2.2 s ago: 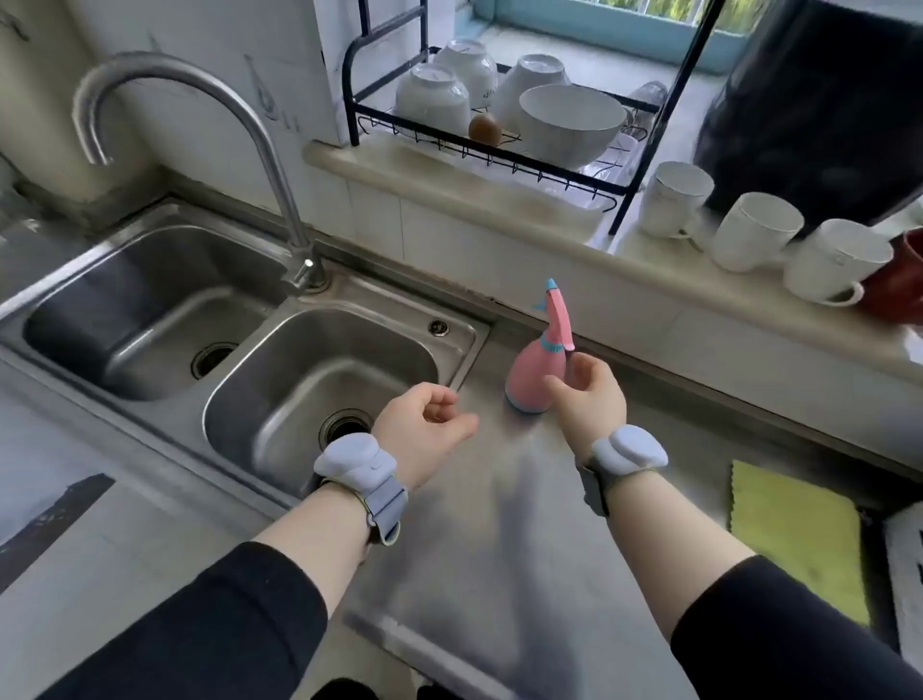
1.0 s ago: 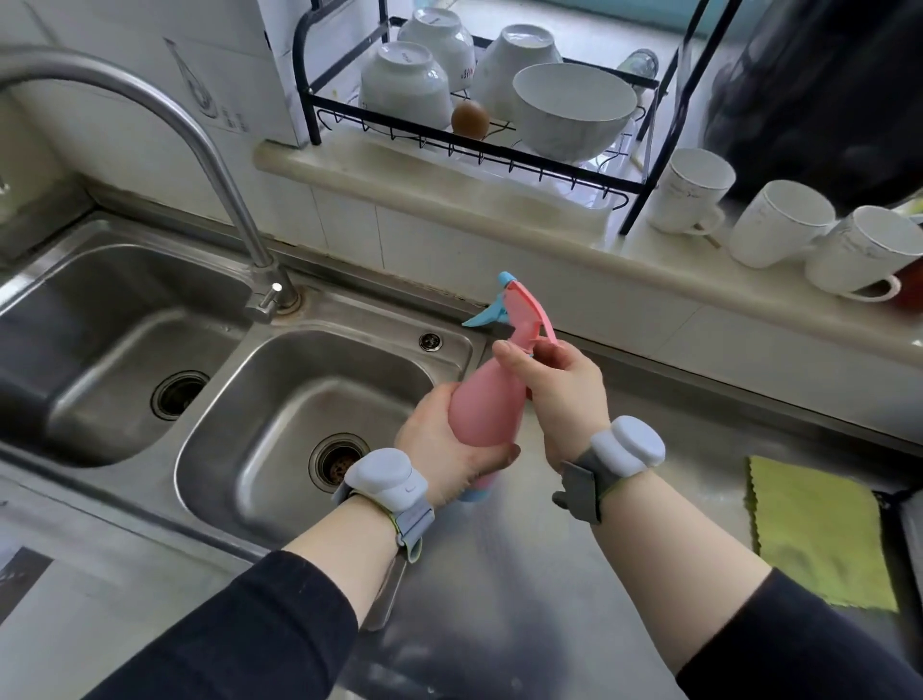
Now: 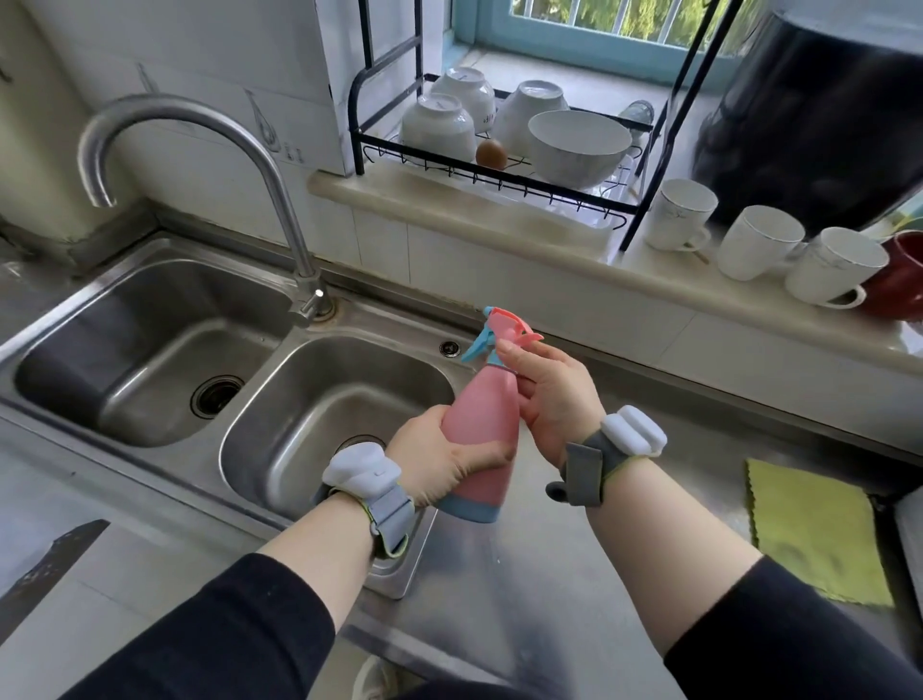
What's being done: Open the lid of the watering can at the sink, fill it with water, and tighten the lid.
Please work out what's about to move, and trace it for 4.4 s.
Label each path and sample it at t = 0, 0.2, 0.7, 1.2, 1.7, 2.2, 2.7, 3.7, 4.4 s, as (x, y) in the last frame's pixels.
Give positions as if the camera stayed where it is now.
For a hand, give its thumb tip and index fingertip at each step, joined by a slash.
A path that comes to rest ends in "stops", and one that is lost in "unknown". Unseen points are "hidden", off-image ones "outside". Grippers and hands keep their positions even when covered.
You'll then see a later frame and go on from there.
pink spray bottle body: (482, 437) (483, 437) (483, 437) (476, 436) (405, 456) (403, 479) (379, 486) (113, 431) (120, 309)
pink and blue spray head with tube: (505, 329) (511, 333) (502, 333) (517, 332) (551, 379) (525, 424) (519, 442) stops
left hand: (518, 448)/(484, 422) (519, 450)/(484, 422) (515, 447)/(480, 424) (510, 449)/(472, 422) (441, 467)/(387, 440) (439, 486)/(384, 459) (415, 504)/(368, 465) (137, 456)/(120, 407) (142, 325)/(125, 301)
right hand: (493, 349)/(497, 347) (490, 357)/(486, 370) (495, 362)/(493, 363) (508, 353)/(506, 344) (532, 382)/(530, 381) (505, 429)/(503, 433) (489, 459)/(498, 465) (258, 395)/(248, 399) (274, 300)/(285, 313)

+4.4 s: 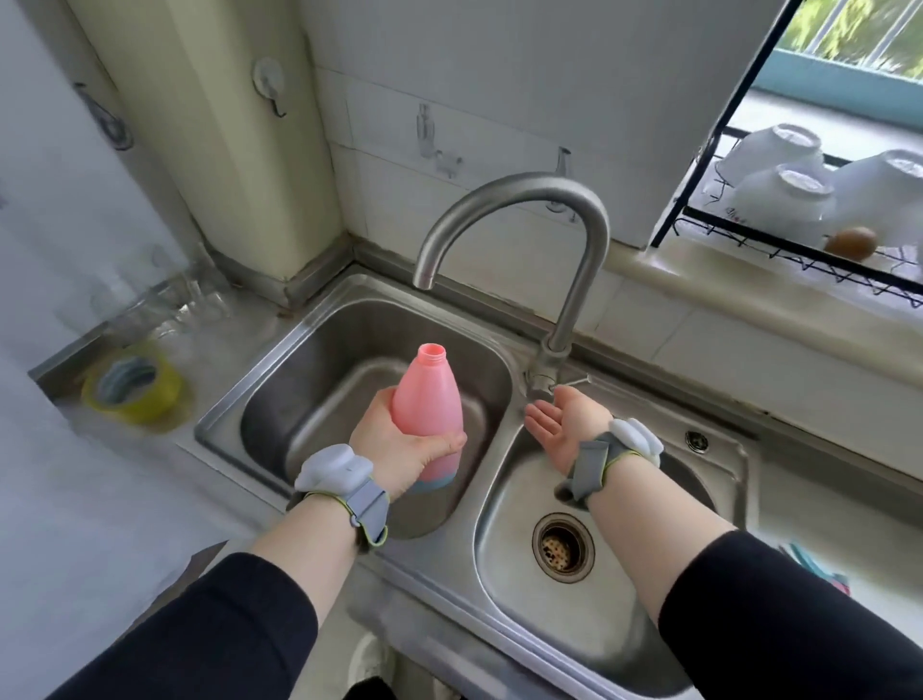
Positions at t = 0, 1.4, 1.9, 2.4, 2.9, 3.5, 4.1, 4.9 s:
pink spray bottle body: (428, 408) (412, 344) (413, 343) (413, 347) (416, 348) (411, 350) (411, 355) (412, 359)
metal faucet lever: (574, 382) (550, 390) (550, 391) (548, 390) hidden hidden (545, 365) (545, 365)
left hand: (467, 437)/(421, 392) (438, 373)/(409, 325) (441, 371)/(409, 324) (439, 374)/(409, 330) (442, 375)/(411, 330) (440, 375)/(418, 344) (437, 396)/(414, 347) (436, 395)/(415, 353)
right hand: (550, 389)/(544, 396) (563, 380)/(541, 393) (561, 385)/(538, 395) (561, 386)/(539, 392) (510, 372)/(504, 378) (410, 342)/(429, 318) stops

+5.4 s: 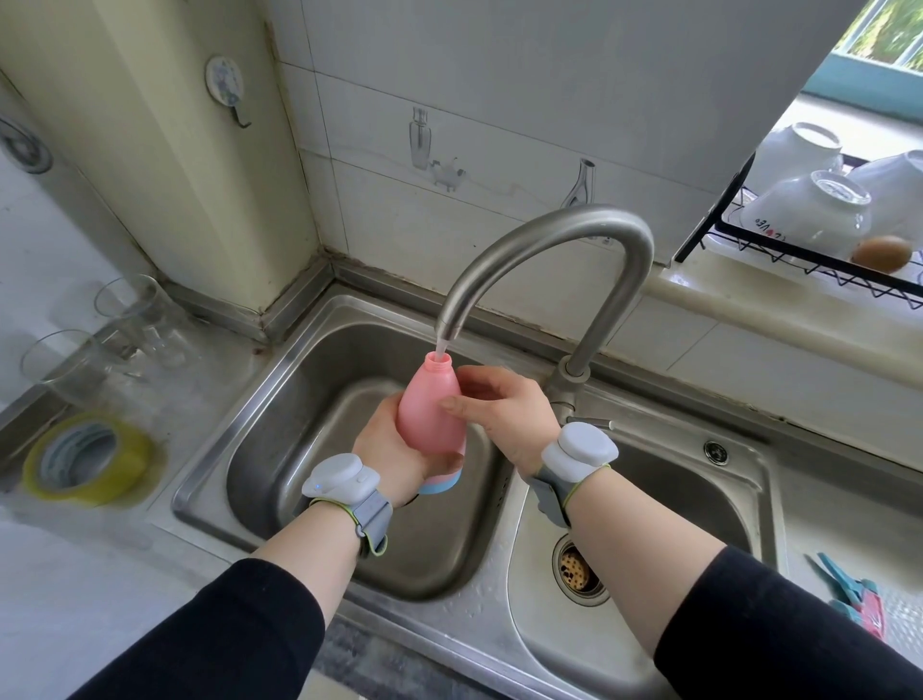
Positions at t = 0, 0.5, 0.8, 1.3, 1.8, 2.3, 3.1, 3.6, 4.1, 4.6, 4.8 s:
pink spray bottle body: (430, 413) (432, 415) (433, 415) (433, 415) (431, 413) (433, 415) (430, 420) (430, 419) (446, 429) (527, 478) (579, 507)
left hand: (463, 458)/(427, 403) (463, 453)/(426, 400) (465, 459)/(422, 401) (466, 458)/(424, 401) (462, 455)/(423, 400) (464, 457)/(424, 402) (462, 462)/(419, 406) (462, 459)/(420, 404) (475, 473)/(436, 413) (549, 539)/(523, 452) (600, 576)/(576, 481)
right hand: (441, 402)/(454, 370) (476, 400)/(478, 381) (531, 402)/(521, 396) (558, 418)/(545, 429) (573, 415)/(559, 423) (572, 417)/(567, 423) (576, 415)/(572, 424) (583, 414)/(570, 427) (569, 409)/(562, 429) (623, 490)/(650, 511) (702, 547)/(702, 557)

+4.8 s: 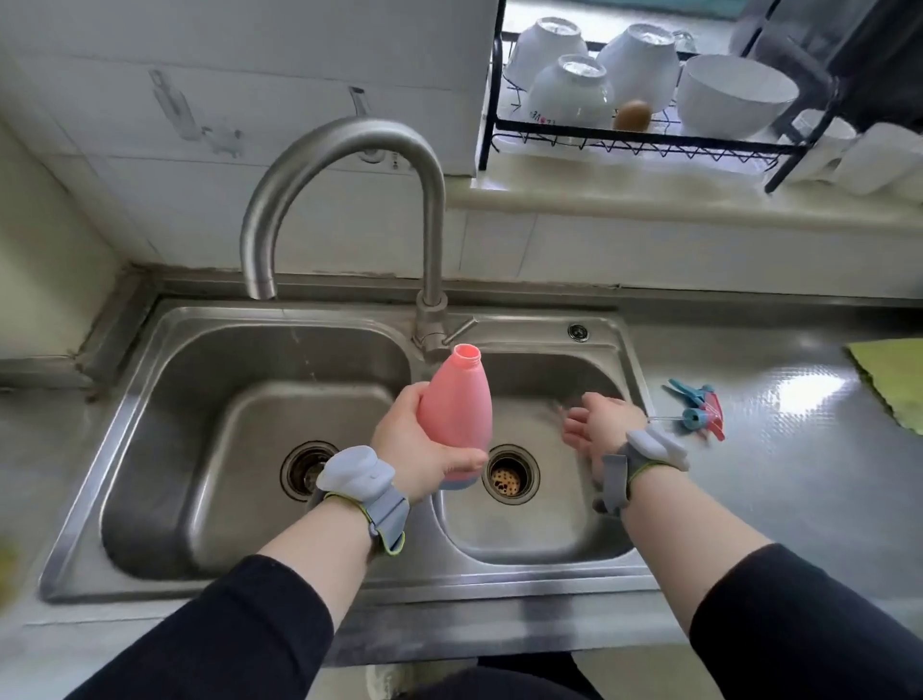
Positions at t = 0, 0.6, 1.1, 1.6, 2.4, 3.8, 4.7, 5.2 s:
pink spray bottle body: (456, 410) (591, 399) (597, 407) (569, 413) (597, 397) (611, 379) (605, 381) (627, 391)
pink and blue spray head with tube: (704, 411) (705, 399) (707, 322) (704, 237) (625, 265) (644, 252) (653, 264) (680, 284)
left hand: (488, 458)/(448, 389) (628, 433)/(578, 378) (634, 445)/(584, 387) (605, 458)/(557, 393) (635, 444)/(589, 366) (671, 435)/(586, 355) (662, 432)/(577, 355) (679, 446)/(601, 375)
right hand: (579, 408)/(576, 413) (701, 396)/(673, 424) (699, 332)/(681, 342) (691, 263)/(676, 273) (629, 317)/(618, 309) (604, 296)/(600, 294) (609, 292)/(600, 299) (639, 301)/(630, 329)

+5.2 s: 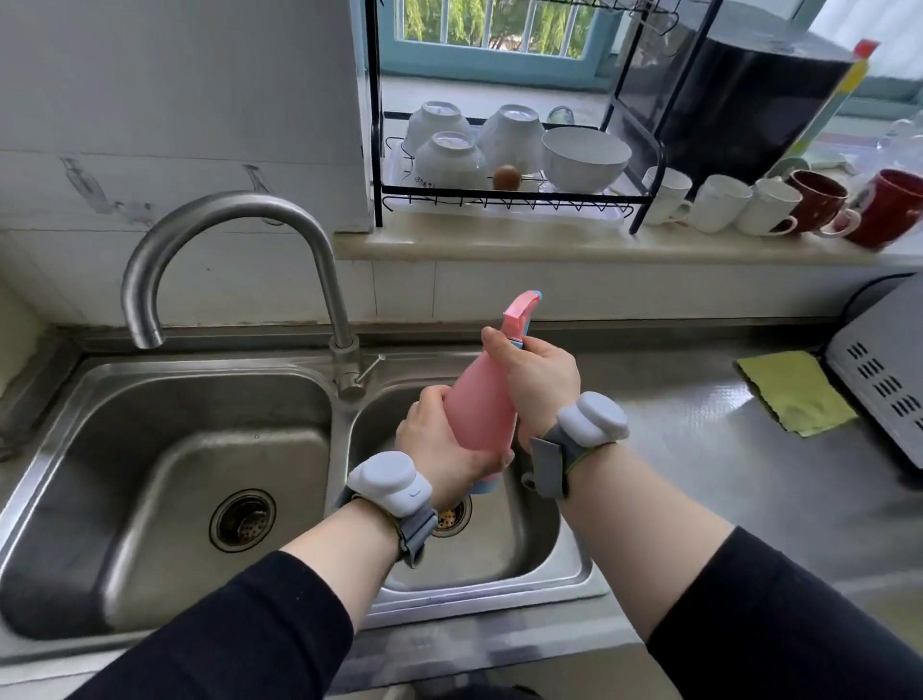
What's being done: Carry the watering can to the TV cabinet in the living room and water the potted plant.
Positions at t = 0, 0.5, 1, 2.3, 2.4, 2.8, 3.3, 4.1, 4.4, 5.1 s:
pink spray bottle body: (482, 408) (607, 463) (911, 648) outside outside hidden hidden hidden hidden hidden
pink and blue spray head with tube: (519, 313) (688, 385) outside hidden hidden hidden hidden hidden hidden hidden
left hand: (517, 452)/(466, 396) (633, 524)/(596, 441) outside/(894, 602) outside outside unknown
right hand: (484, 330)/(484, 355) (645, 382)/(692, 404) outside unknown

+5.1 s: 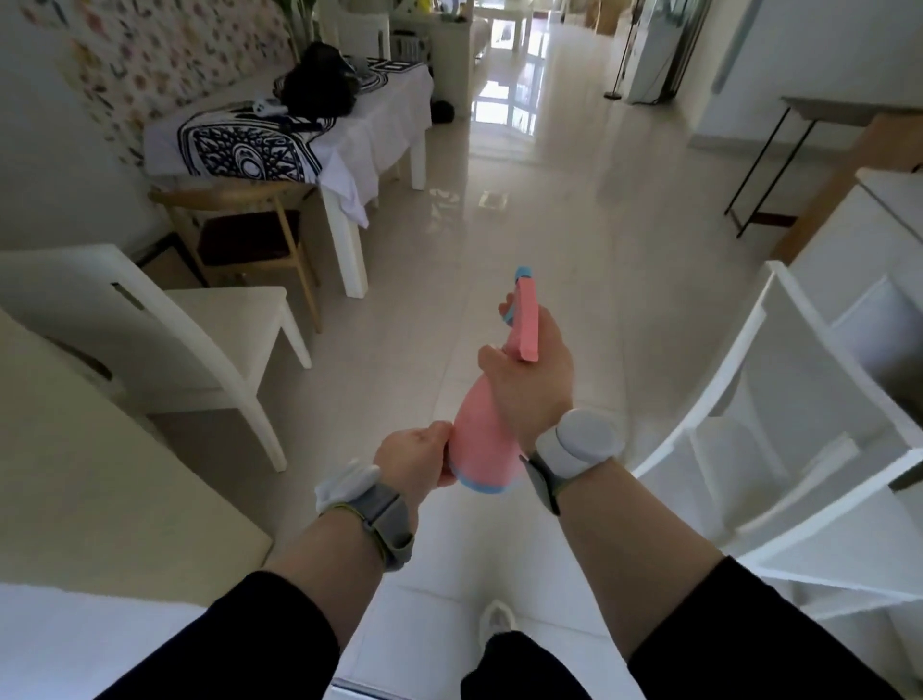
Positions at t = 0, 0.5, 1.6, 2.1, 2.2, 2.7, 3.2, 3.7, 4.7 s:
pink spray bottle body: (483, 437) (501, 261) (473, 112) (471, 87) (470, 81) (480, 63) (488, 49) (483, 32) (499, 16)
pink and blue spray head with tube: (524, 315) (523, 167) (486, 57) (483, 39) (483, 35) (493, 25) (498, 13) (494, 2) outside
left hand: (444, 427)/(459, 448) (469, 268)/(481, 276) (457, 120)/(462, 126) (458, 92)/(462, 101) (458, 87)/(462, 95) (471, 70)/(473, 70) (479, 55)/(481, 63) (476, 37)/(478, 43) (493, 21)/(495, 22)
right hand: (487, 347)/(505, 299) (501, 191)/(508, 163) (473, 70)/(479, 55) (472, 49)/(477, 37) (472, 45)/(476, 33) (483, 33)/(488, 24) (490, 21)/(493, 13) (486, 9)/(491, 1) outside

